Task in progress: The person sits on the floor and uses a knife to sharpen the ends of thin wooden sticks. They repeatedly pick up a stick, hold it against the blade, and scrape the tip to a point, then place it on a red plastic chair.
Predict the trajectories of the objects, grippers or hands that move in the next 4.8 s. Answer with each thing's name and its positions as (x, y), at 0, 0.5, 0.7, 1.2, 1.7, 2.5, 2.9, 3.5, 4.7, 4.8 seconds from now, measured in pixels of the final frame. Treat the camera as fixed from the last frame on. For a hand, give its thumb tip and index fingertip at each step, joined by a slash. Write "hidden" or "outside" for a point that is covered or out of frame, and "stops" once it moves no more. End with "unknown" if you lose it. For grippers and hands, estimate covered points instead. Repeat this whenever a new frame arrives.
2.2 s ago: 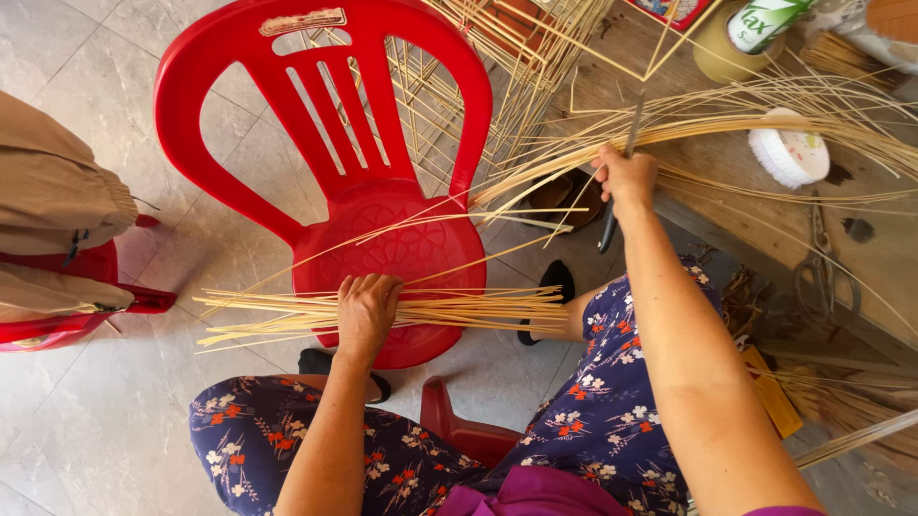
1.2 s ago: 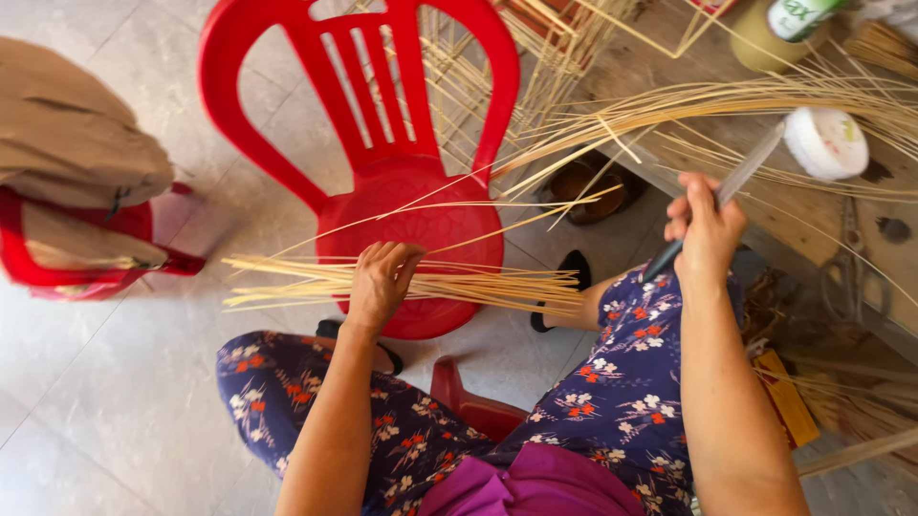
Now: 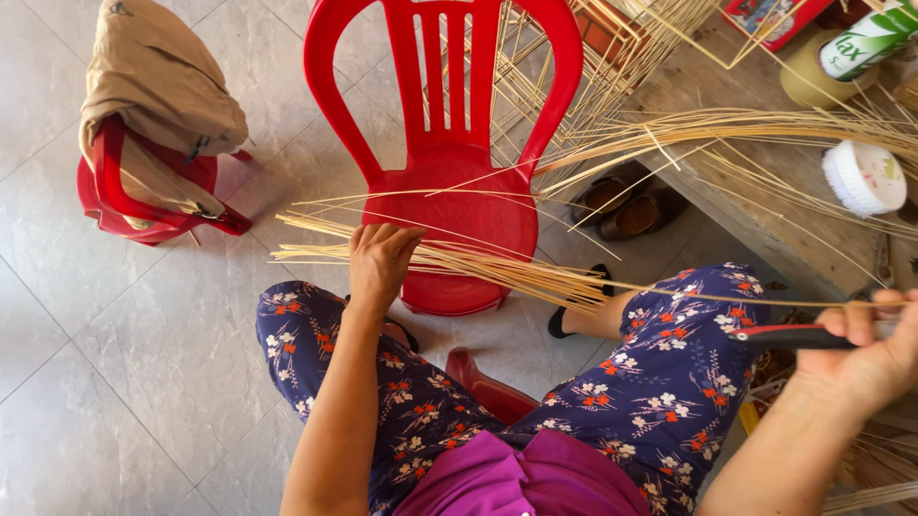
black-handled knife: (853, 334) (644, 317) (602, 324) (555, 338) (570, 403) (551, 400) (551, 397) (551, 390) (549, 407) (537, 401)
thin bamboo stick: (674, 294) (620, 419) (606, 423) (414, 328) (523, 335) (515, 345) (517, 342) (515, 323) (496, 299) (483, 297)
left hand: (418, 240)/(419, 232) (524, 288)/(533, 258) (552, 285)/(561, 253) (338, 239)/(324, 193) (522, 344)/(520, 304) (521, 346)/(515, 311) (518, 345)/(514, 306) (512, 331)/(509, 302) (525, 272)/(505, 265) (496, 215)/(481, 217)
right hand: outside/(902, 311) (600, 323)/(592, 324) (561, 331)/(557, 321) (548, 354)/(537, 339) (577, 398)/(549, 309) (559, 390)/(527, 315) (560, 385)/(530, 309) (560, 374)/(525, 305) (518, 358)/(489, 324) (499, 361)/(477, 332)

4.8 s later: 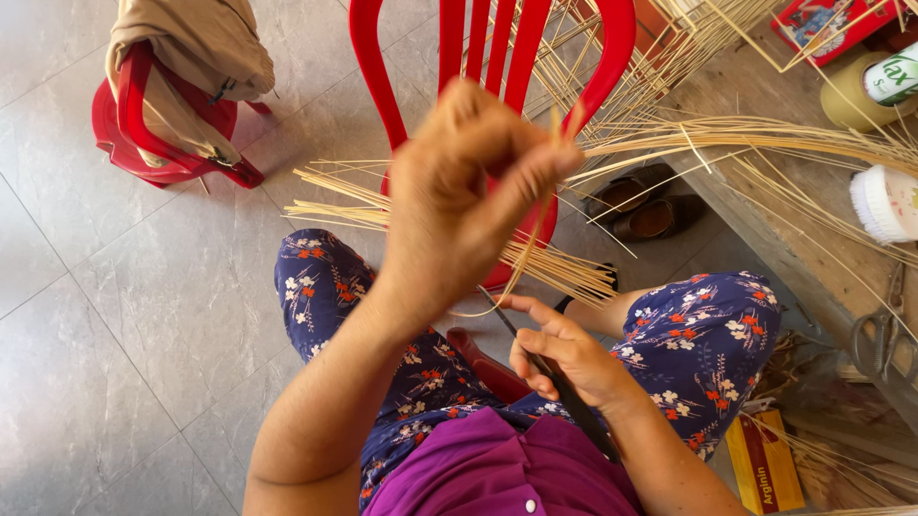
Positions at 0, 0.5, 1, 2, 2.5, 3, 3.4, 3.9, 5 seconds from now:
black-handled knife: (554, 376) (583, 348) (555, 369) (557, 355) (564, 338) (573, 325) (573, 323) (651, 241) (722, 142)
thin bamboo stick: (522, 261) (550, 242) (507, 185) (453, 179) (438, 172) (447, 175) stops
left hand: (574, 161)/(554, 164) (547, 258)/(552, 238) (506, 106)/(518, 104) (448, 168)/(454, 175) (443, 177)/(441, 195) (509, 168)/(509, 157) (537, 149)/(540, 147) (553, 154)/(564, 145) (433, 188)/(429, 190)
right hand: (521, 332)/(499, 303) (564, 294)/(541, 262) (525, 327)/(509, 308) (528, 321)/(519, 308) (542, 302)/(531, 301) (559, 291)/(549, 289) (561, 286)/(550, 284) (636, 226)/(632, 213) (718, 154)/(729, 121)

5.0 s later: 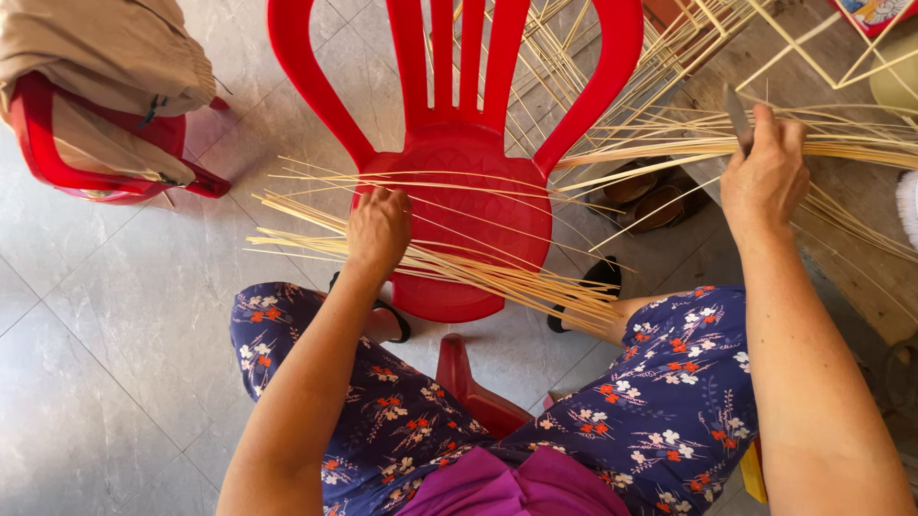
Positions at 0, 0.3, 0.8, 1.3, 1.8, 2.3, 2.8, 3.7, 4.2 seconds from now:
black-handled knife: (746, 140) (649, 223) (535, 269) (527, 237) (528, 248) (535, 254) (632, 279) (544, 369) (558, 354)
thin bamboo stick: hidden hidden (451, 258) (451, 248) (436, 234) (413, 218) (424, 201) (404, 222) (439, 473)
left hand: (405, 204)/(401, 204) (425, 230)/(425, 229) (433, 204)/(427, 200) (457, 254)/(455, 240) (441, 238)/(454, 233) (446, 287)/(447, 247) (445, 273)/(438, 263) (396, 284)/(401, 220) (396, 397)/(370, 320)
right hand: (740, 155)/(756, 115) (647, 200)/(639, 196) (522, 263)/(512, 248) (523, 240)/(512, 215) (518, 248)/(511, 231) (514, 253)/(512, 244) (592, 266)/(584, 252) (512, 369)/(512, 366) (543, 352)/(535, 331)

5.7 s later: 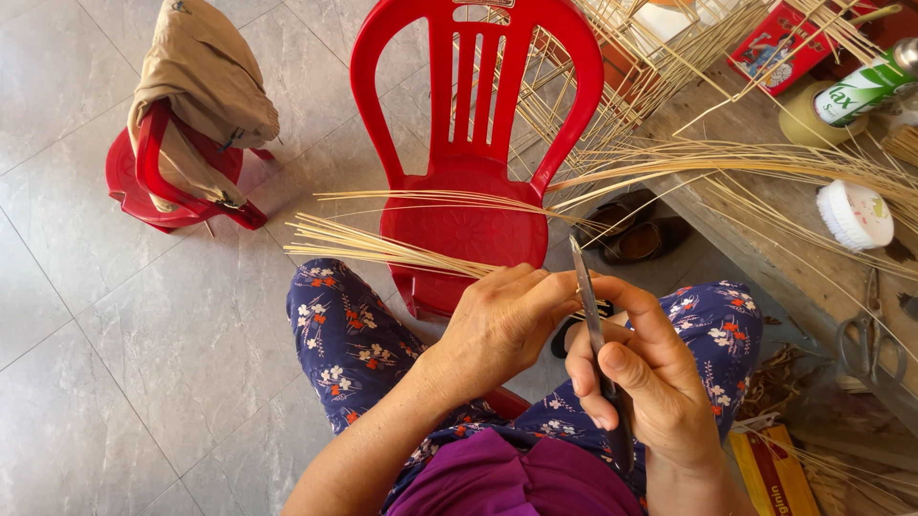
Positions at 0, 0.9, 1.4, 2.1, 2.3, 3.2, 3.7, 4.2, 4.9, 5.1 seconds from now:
black-handled knife: (601, 355) (606, 355) (588, 369) (575, 359) (569, 350) (557, 372) (545, 375) (533, 372) stops
thin bamboo stick: (577, 294) (570, 300) (558, 288) (532, 269) (526, 242) (459, 151) (409, 162) (435, 180) (444, 197) (444, 197)
left hand: (574, 312)/(588, 281) (568, 309)/(567, 294) (573, 287)/(567, 259) (537, 284)/(544, 243) (536, 242)/(541, 236) (441, 92)/(460, 101) (392, 150)/(401, 149) (442, 174)/(448, 181) (448, 248)/(446, 249) (448, 262)/(448, 263)
right hand: (617, 344)/(586, 282) (622, 342)/(594, 281) (582, 320)/(556, 283) (551, 299)/(532, 277) (546, 300)/(527, 276) (529, 336)/(517, 317) (518, 343)/(506, 329) (508, 342)/(495, 329) (513, 337)/(500, 324) (514, 337)/(502, 325)

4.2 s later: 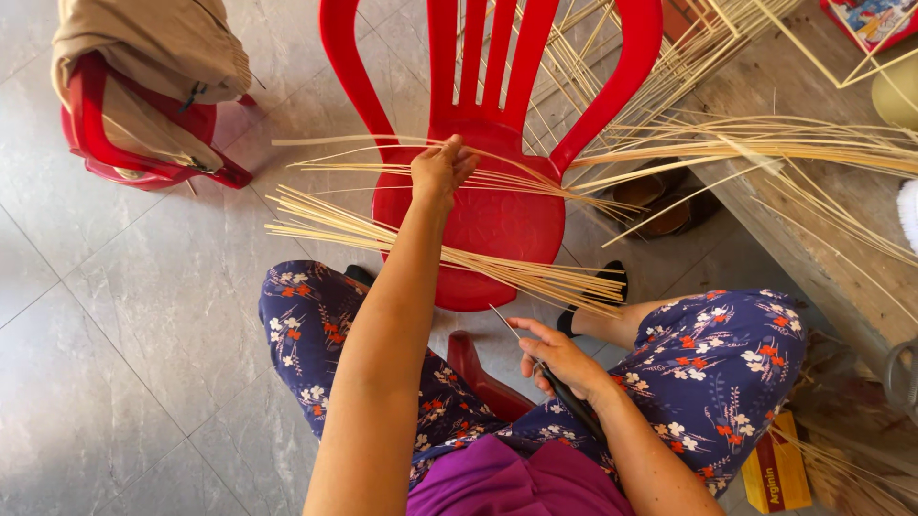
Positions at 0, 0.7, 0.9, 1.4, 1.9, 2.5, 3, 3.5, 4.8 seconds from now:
black-handled knife: (548, 376) (553, 373) (555, 372) (562, 372) (570, 377) (776, 413) (596, 381) (678, 492) (666, 504)
thin bamboo stick: (445, 145) (456, 172) (456, 172) (456, 172) hidden hidden hidden hidden hidden
thin bamboo stick: hidden hidden hidden (451, 251) (463, 235) (704, 380) (591, 332) (648, 418) (646, 423)
left hand: (454, 135)/(461, 142) (458, 229)/(457, 229) (459, 244)/(458, 245) (454, 242)/(460, 240) (465, 237)/(477, 232) (664, 398)/(673, 386) (600, 358)/(616, 314) (638, 423)/(655, 403) (616, 418)/(660, 411)
right hand: (523, 343)/(509, 323) (529, 338)/(515, 319) (530, 338)/(517, 319) (538, 336)/(526, 316) (546, 345)/(527, 337) (761, 396)/(740, 362) (564, 373)/(558, 370) (721, 487)/(694, 379) (698, 478)/(663, 400)

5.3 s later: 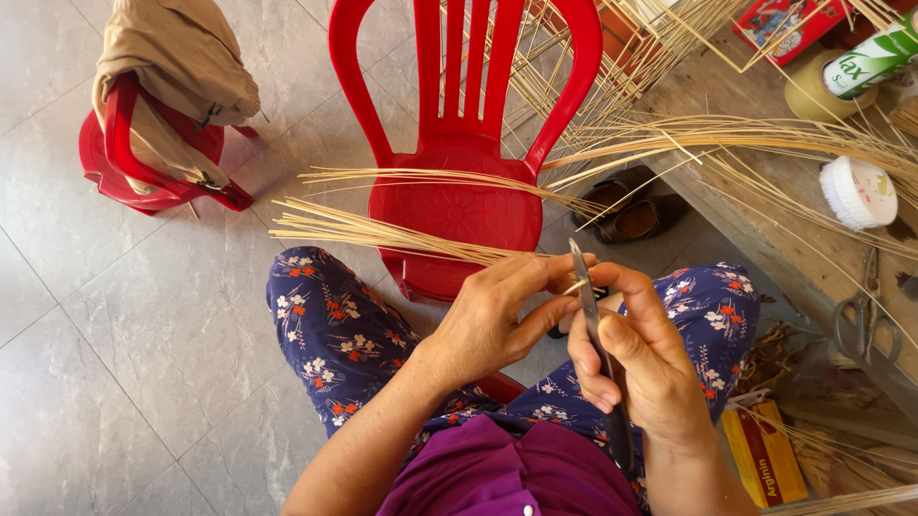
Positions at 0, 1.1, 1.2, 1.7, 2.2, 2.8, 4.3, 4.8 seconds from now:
black-handled knife: (601, 355) (599, 348) (600, 348) (579, 370) (574, 354) (547, 368) (535, 366) (539, 356)
thin bamboo stick: (574, 288) (565, 273) (564, 273) (556, 252) (526, 241) (499, 171) (454, 190) (447, 185)
left hand: (567, 308)/(575, 281) (547, 280)/(541, 233) (550, 290)/(539, 228) (575, 239)/(572, 231) (533, 254)/(532, 200) (504, 159)/(518, 161) (429, 179)/(420, 180) (456, 180)/(404, 171)
right hand: (616, 321)/(589, 273) (596, 299)/(569, 267) (595, 298)/(571, 268) (542, 312)/(524, 290) (539, 292)/(524, 278) (514, 323)/(503, 312) (502, 324)/(491, 320) (513, 312)/(498, 314)

